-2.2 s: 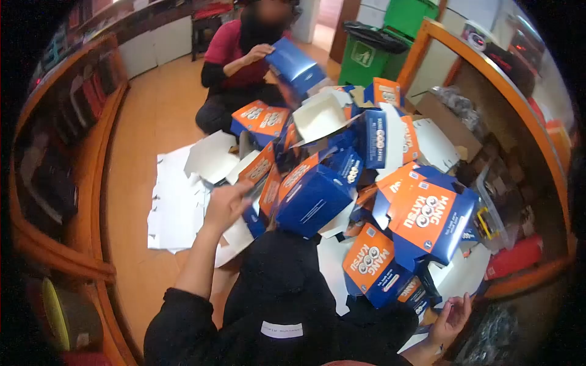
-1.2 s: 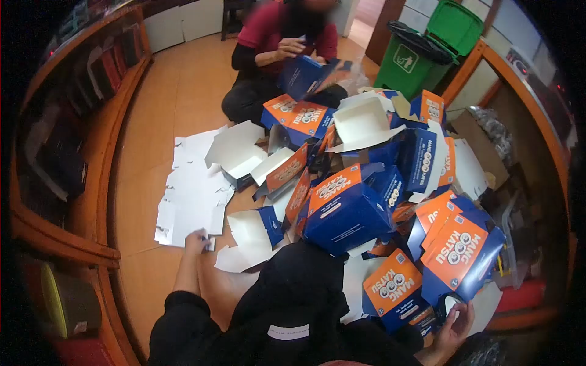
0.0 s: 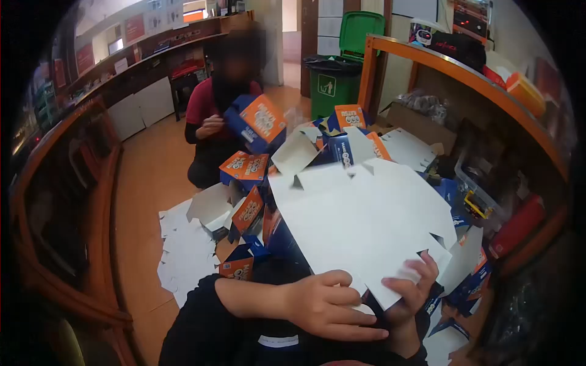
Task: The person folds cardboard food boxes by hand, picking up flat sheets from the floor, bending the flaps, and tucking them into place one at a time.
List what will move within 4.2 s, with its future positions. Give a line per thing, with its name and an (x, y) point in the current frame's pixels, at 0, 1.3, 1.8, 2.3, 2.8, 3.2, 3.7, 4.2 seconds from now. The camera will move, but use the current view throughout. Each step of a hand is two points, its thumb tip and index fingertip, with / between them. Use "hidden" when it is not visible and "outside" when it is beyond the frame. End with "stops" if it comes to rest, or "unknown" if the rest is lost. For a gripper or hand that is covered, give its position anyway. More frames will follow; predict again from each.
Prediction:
blue and orange cardboard food box: (362, 224) (401, 323) (381, 326) (406, 276) (400, 246) (367, 252) (365, 247) (356, 228)
left hand: (360, 325)/(381, 330) (350, 316)/(355, 310) (368, 307)/(365, 322) (360, 283)/(369, 279) (354, 262)/(345, 215) (358, 284)/(363, 248) (366, 302)/(383, 281) (332, 279)/(341, 270)
right hand: (378, 285)/(395, 274) (409, 333)/(426, 312) (392, 321)/(399, 311) (382, 335)/(404, 307) (341, 322)/(355, 306) (370, 311)/(373, 278) (371, 300)/(411, 250) (379, 301)/(397, 262)

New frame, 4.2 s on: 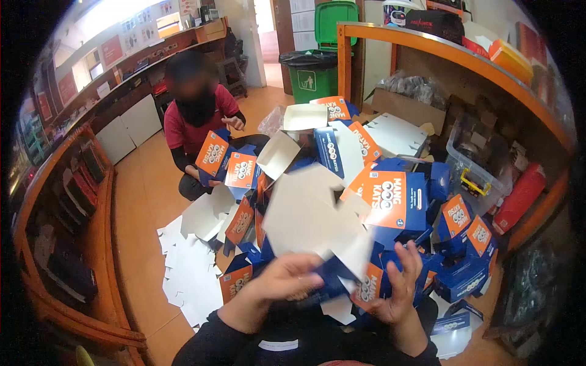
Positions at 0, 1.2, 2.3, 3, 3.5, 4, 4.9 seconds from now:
blue and orange cardboard food box: (319, 233) (348, 305) (343, 319) (331, 277) (311, 276) (388, 250) (426, 195)
blue and orange cardboard food box: hidden hidden hidden hidden hidden (189, 273) (192, 285)
left hand: (314, 284)/(324, 273) (350, 299)/(355, 294) (344, 306)/(360, 305) (334, 283)/(329, 255) (326, 286)/(326, 263) (314, 286)/(329, 282) (233, 283)/(216, 278)
right hand: (366, 303)/(382, 261) (359, 316)/(361, 303) (351, 321)/(350, 306) (347, 321)/(352, 291) (336, 301)/(335, 274) (387, 267)/(414, 245) (437, 253)/(451, 232)

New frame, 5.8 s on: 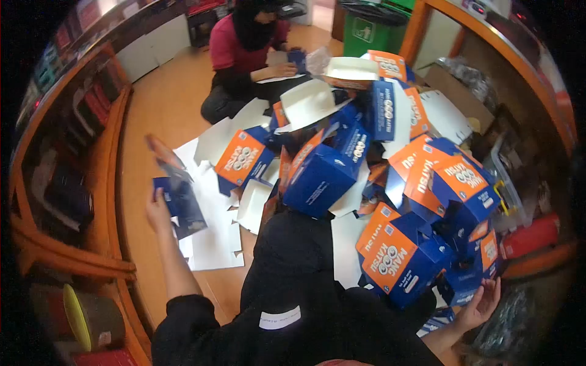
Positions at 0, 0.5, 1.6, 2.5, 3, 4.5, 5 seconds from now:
blue and orange cardboard food box: (179, 192) (434, 224) (462, 279) (443, 319) (406, 322) (407, 232) (435, 248)
left hand: (158, 187)/(159, 189) (294, 257)/(305, 247) (314, 246)/(299, 205) (359, 287)/(368, 267) (371, 297)/(373, 297) (387, 304)/(414, 281) (284, 219)/(373, 170)
right hand: (483, 289)/(497, 279) (444, 295)/(480, 244) (467, 223)/(478, 234) (419, 313)/(432, 312) (399, 312)/(397, 300) (399, 295)/(467, 243) (393, 305)/(421, 301)

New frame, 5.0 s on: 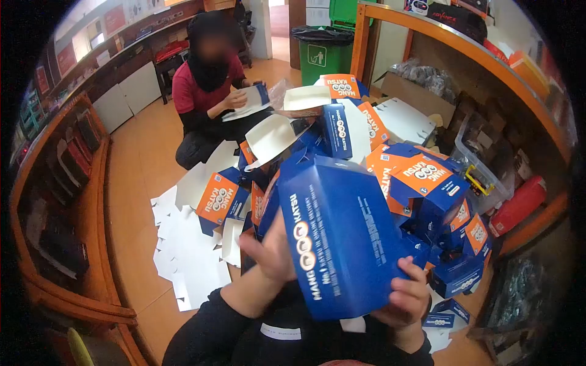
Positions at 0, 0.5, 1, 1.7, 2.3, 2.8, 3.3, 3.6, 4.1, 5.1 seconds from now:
blue and orange cardboard food box: (339, 238) (353, 283) (368, 275) (347, 286) (360, 272) (354, 237) (294, 250) (287, 236) (332, 154) (367, 168)
left hand: (233, 237)/(311, 188) (336, 323)/(350, 319) (346, 298)/(363, 277) (347, 288)/(356, 282) (347, 278)/(358, 268) (333, 252)/(330, 222) (327, 270)/(337, 251) (326, 272)/(336, 248) (224, 258)/(214, 251) (226, 302)/(217, 296)
right hand: (362, 305)/(383, 294) (372, 283)/(376, 279) (390, 295)/(396, 279) (359, 303)/(366, 285) (361, 287)/(366, 272) (338, 309)/(337, 291) (358, 294)/(359, 264) (350, 252)/(354, 225) (355, 213)/(348, 181) (398, 275)/(403, 259)

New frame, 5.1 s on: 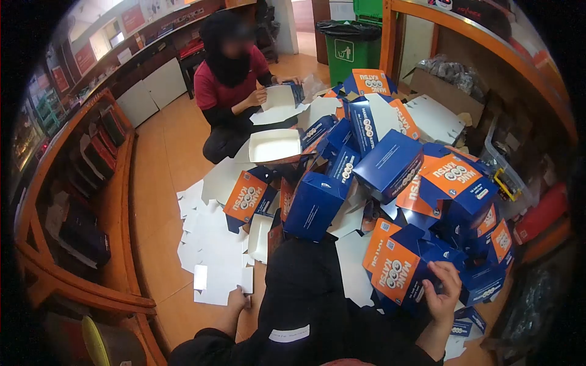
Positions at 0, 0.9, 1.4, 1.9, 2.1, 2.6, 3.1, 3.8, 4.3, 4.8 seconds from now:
blue and orange cardboard food box: (215, 252) (176, 231) (343, 202) (388, 241) (393, 238) (398, 299) (370, 322) (383, 268) (382, 267) (337, 256)
left hand: (248, 297)/(239, 290) (159, 229)/(150, 219) (379, 329)/(396, 300) (347, 281)/(363, 280) (352, 274)/(367, 270) (379, 304)/(377, 304) (386, 311)/(392, 306) (396, 285)/(406, 268) (398, 301)/(410, 282) (284, 198)/(282, 165)
right hand: (424, 281)/(431, 265) (435, 295)/(439, 290) (366, 300)/(382, 263) (454, 273)/(465, 242) (436, 314)/(476, 268) (396, 339)/(389, 344) (377, 331)/(367, 323) (415, 310)/(420, 272) (403, 304)/(416, 270) (383, 325)/(378, 316)

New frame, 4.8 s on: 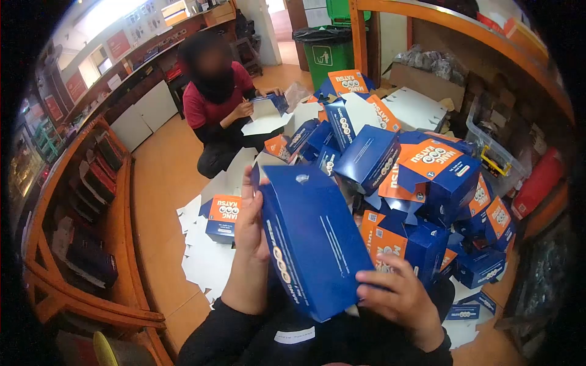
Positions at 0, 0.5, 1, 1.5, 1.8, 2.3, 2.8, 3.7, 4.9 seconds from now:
blue and orange cardboard food box: (311, 240) (349, 272) (358, 264) (368, 260) (358, 272) (355, 252) (330, 248) (359, 114) (359, 114)
left hand: (256, 191)/(256, 166) (343, 319)/(353, 315) (356, 291)/(361, 237) (347, 277)/(347, 272) (355, 277)/(361, 274) (339, 260)/(350, 246) (343, 264)/(335, 232) (249, 276)/(232, 267) (208, 254)/(205, 253)
right hand: (367, 305)/(356, 294) (364, 278)/(371, 273) (370, 276)/(366, 263) (387, 293)/(397, 283) (364, 289)/(375, 273) (366, 297)/(376, 262) (355, 295)/(355, 265) (407, 233)/(425, 210) (442, 254)/(460, 235)

